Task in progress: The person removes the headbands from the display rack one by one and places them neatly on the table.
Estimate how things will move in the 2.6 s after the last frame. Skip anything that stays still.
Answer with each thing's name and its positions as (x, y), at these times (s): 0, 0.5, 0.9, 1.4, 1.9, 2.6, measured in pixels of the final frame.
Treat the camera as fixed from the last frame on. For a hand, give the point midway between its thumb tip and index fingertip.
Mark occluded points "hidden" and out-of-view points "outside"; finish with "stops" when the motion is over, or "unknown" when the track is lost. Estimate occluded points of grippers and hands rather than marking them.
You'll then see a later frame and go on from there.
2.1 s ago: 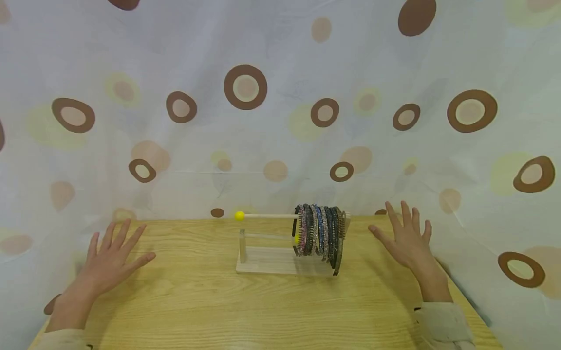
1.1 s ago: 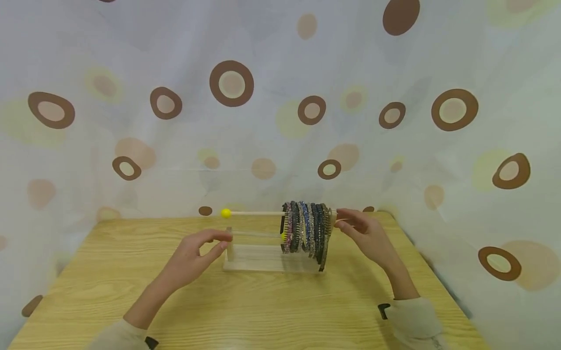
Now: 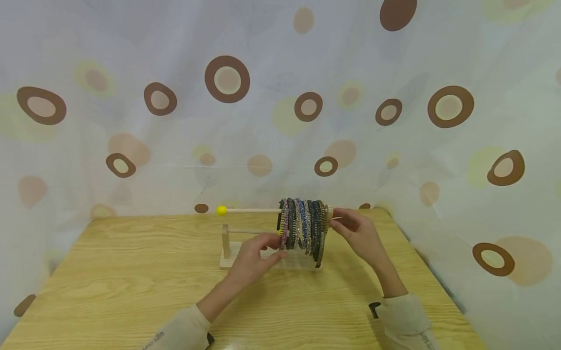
pink rhinestone headband: (283, 223) (280, 221) (276, 215) (272, 202) (255, 189) (218, 175)
left hand: (291, 244) (286, 245) (278, 237) (270, 225) (245, 205) (204, 185)

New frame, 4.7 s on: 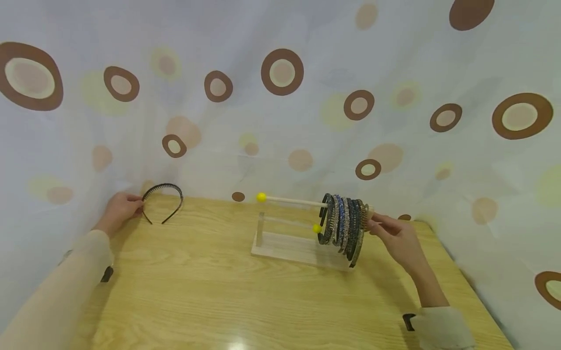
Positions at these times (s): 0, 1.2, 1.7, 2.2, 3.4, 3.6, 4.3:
pink rhinestone headband: (162, 201) (156, 211) stops
dark toothed headband: (328, 219) (328, 219) (328, 219) (328, 219) (322, 221) (319, 220) (313, 207)
left hand: (156, 201) (152, 189) (216, 199) (295, 221) (328, 243) (326, 244) (315, 228)

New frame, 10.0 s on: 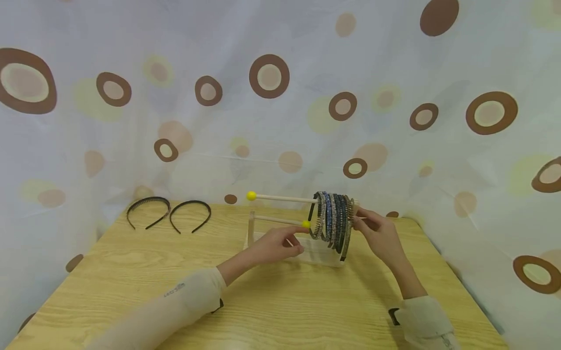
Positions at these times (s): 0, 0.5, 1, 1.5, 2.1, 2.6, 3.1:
silver rhinestone headband: (317, 216) (316, 218) (304, 215) (299, 211) (292, 192) (279, 175) hidden
left hand: (312, 238) (315, 241) (305, 239) (293, 225) (284, 210) (271, 194) unknown

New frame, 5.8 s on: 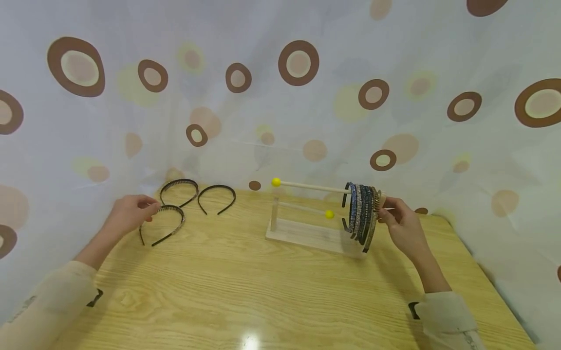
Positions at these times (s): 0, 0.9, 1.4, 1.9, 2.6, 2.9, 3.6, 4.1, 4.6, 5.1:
blue rhinestone headband: (352, 207) (352, 207) (352, 207) (352, 207) (333, 208) (324, 205) (314, 186) (303, 171) (297, 159) (284, 143)
left hand: (173, 203) (304, 218) (346, 228) (350, 236) (336, 234) (327, 229) (313, 208) (306, 194) (296, 181) (283, 168)

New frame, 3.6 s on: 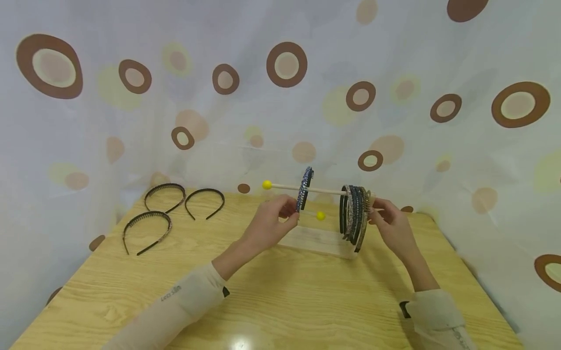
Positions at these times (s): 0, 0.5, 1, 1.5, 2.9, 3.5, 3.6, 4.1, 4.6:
blue rhinestone headband: (305, 189) (294, 174) (288, 162) (274, 146) (275, 185) (262, 189) (259, 191) (246, 198) (244, 205)
wooden headband display rack: (312, 220) (313, 220) (314, 220) (317, 220) (340, 223) stops
left hand: (305, 211) (297, 197) (287, 184) (274, 171) (263, 178) (251, 184) (247, 186) (238, 192) (234, 201)
right hand: (372, 204) (372, 203) (372, 204) (377, 203) (400, 204) stops

